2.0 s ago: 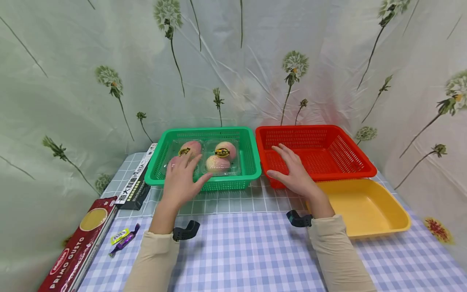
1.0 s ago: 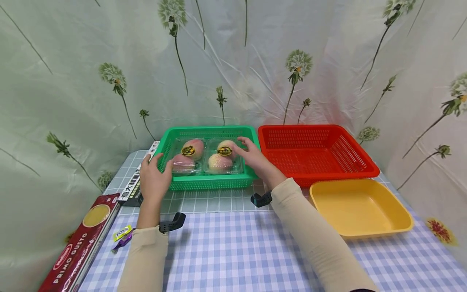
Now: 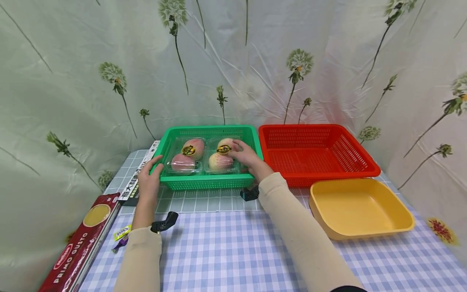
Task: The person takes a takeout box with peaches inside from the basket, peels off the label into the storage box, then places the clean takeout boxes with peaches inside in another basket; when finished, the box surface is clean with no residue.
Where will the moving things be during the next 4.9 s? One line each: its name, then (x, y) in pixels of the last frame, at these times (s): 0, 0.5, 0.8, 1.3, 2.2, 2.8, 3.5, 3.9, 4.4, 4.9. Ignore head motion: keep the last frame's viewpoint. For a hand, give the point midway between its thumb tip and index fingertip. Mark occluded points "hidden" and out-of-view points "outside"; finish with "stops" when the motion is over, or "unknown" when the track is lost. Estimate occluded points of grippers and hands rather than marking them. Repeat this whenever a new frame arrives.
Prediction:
clear plastic box of yellowish peaches: (224, 156) (224, 154) (223, 154) (226, 154) (239, 145) (245, 179) (247, 213) (249, 214) stops
round black and yellow label: (224, 149) (222, 148) (221, 148) (222, 150) (239, 138) (249, 174) (249, 210) (250, 207) (251, 205) (254, 204)
left hand: (157, 159) (157, 160) (157, 161) (157, 161) (157, 162) (149, 161) (177, 148) (213, 175) (233, 204) (234, 205)
right hand: (228, 146) (227, 144) (225, 146) (228, 148) (251, 137) (258, 163) (252, 191) (253, 192) (253, 191) (258, 191)

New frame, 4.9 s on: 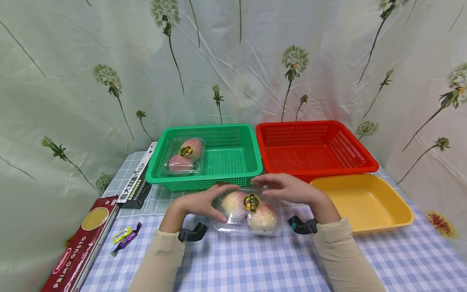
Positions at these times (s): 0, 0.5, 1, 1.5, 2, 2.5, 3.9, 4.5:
round black and yellow label: (252, 203) (253, 200) (255, 198) (255, 198) (255, 199) (255, 198) (321, 181) (323, 199)
right hand: (255, 190) (260, 189) (255, 193) (252, 196) (250, 193) (249, 193) (320, 178) (323, 193)

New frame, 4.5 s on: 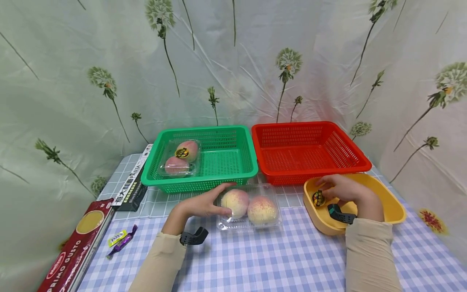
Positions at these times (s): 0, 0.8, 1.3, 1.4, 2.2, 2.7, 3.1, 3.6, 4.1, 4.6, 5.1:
clear plastic box of yellowish peaches: (249, 207) (252, 207) (254, 212) (255, 211) (257, 216) (275, 193) (278, 156) (292, 146) (295, 155) (301, 156) (310, 155)
left hand: (232, 198) (230, 191) (232, 191) (234, 191) (242, 196) (248, 176) (253, 147) (276, 137) (282, 144) (292, 162) (294, 159)
right hand: (318, 192) (338, 160) (348, 153) (351, 154) (351, 158) stops

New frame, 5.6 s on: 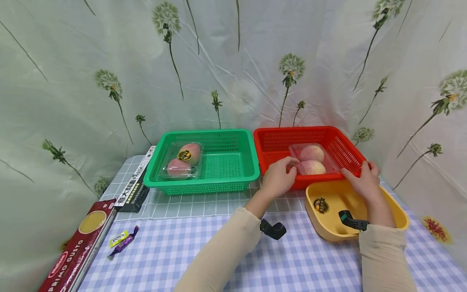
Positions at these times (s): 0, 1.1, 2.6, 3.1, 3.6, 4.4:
clear plastic box of pink peaches: (183, 161) (183, 161) (183, 161) (183, 161) (183, 160) (198, 161)
round black and yellow label: (185, 156) (185, 156) (185, 156) (185, 156) (184, 154) (196, 157)
left hand: (297, 166) (212, 160) (149, 163) (151, 165) stops
right hand: (354, 164) (350, 163) (217, 157) (196, 162) (196, 158) (204, 156)

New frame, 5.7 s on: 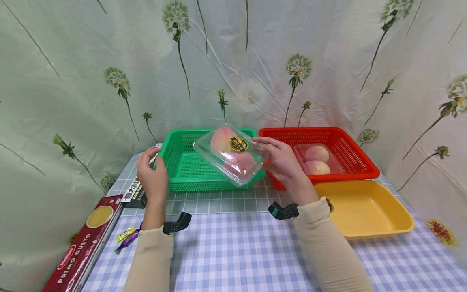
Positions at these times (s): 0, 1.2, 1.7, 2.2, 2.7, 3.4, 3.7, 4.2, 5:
clear plastic box of pink peaches: (232, 154) (252, 213) stops
round black and yellow label: (238, 144) (253, 206) (257, 206) stops
left hand: (156, 153) (231, 186) (237, 199) stops
right hand: (254, 142) (263, 189) (262, 193) (261, 197) (253, 204) (250, 207) (251, 206) (249, 204) (253, 197)

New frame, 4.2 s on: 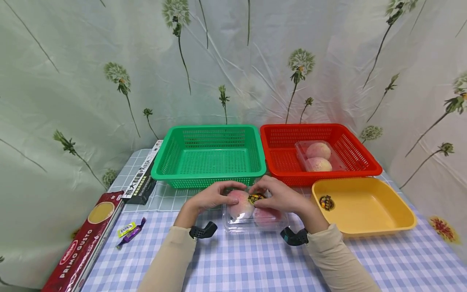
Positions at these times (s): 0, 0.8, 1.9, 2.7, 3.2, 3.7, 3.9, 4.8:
clear plastic box of pink peaches: (254, 208) (255, 208) (256, 209) (257, 210) (257, 215) (256, 222) (260, 219) (273, 159)
round black and yellow label: (256, 199) (257, 201) (327, 185) (341, 203) stops
left hand: (241, 196) (241, 196) (240, 196) (239, 194) (241, 196) (244, 201) (245, 197) (250, 152)
right hand: (250, 201) (254, 195) (328, 184) (348, 193) (362, 172) (368, 160) (364, 163) (361, 166)

